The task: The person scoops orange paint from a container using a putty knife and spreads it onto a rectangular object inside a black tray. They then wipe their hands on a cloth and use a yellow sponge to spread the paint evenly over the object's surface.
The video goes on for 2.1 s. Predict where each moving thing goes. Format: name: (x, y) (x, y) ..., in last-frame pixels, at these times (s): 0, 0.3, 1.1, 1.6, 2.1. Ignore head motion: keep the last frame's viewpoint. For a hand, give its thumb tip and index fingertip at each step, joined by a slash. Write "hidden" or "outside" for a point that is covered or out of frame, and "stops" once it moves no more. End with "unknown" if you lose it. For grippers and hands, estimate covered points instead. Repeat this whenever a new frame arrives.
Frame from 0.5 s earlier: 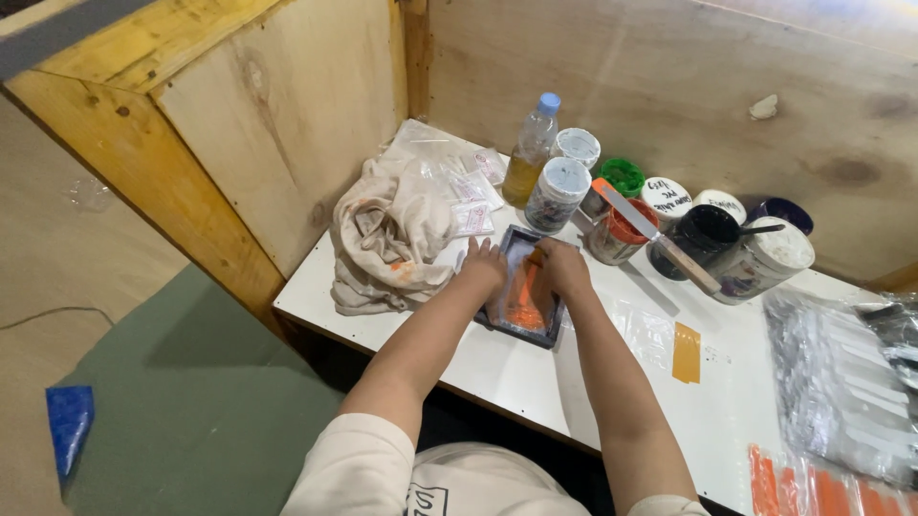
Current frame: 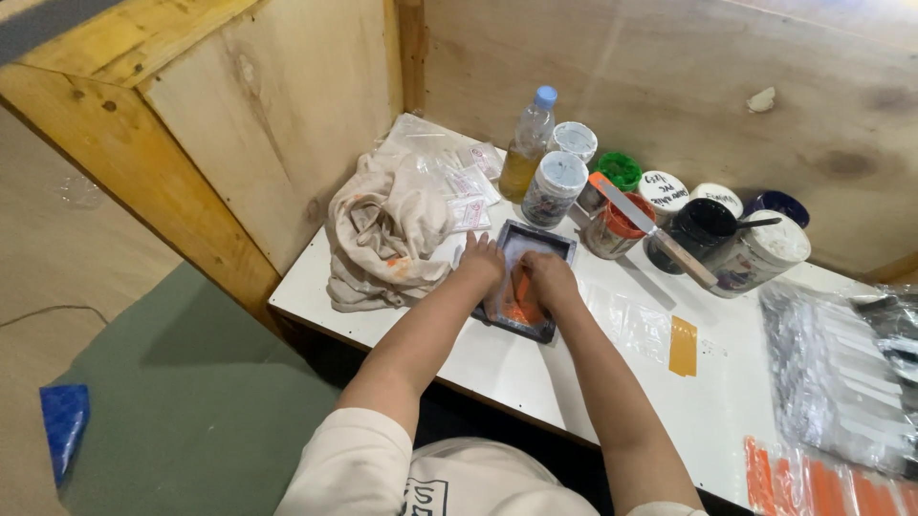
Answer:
small paint-covered squeegee: (522, 271) (520, 289) stops
right hand: (528, 268)/(527, 263) (523, 292)/(522, 281) (531, 302)/(521, 290) (527, 303)/(520, 288) (525, 307)/(517, 293)

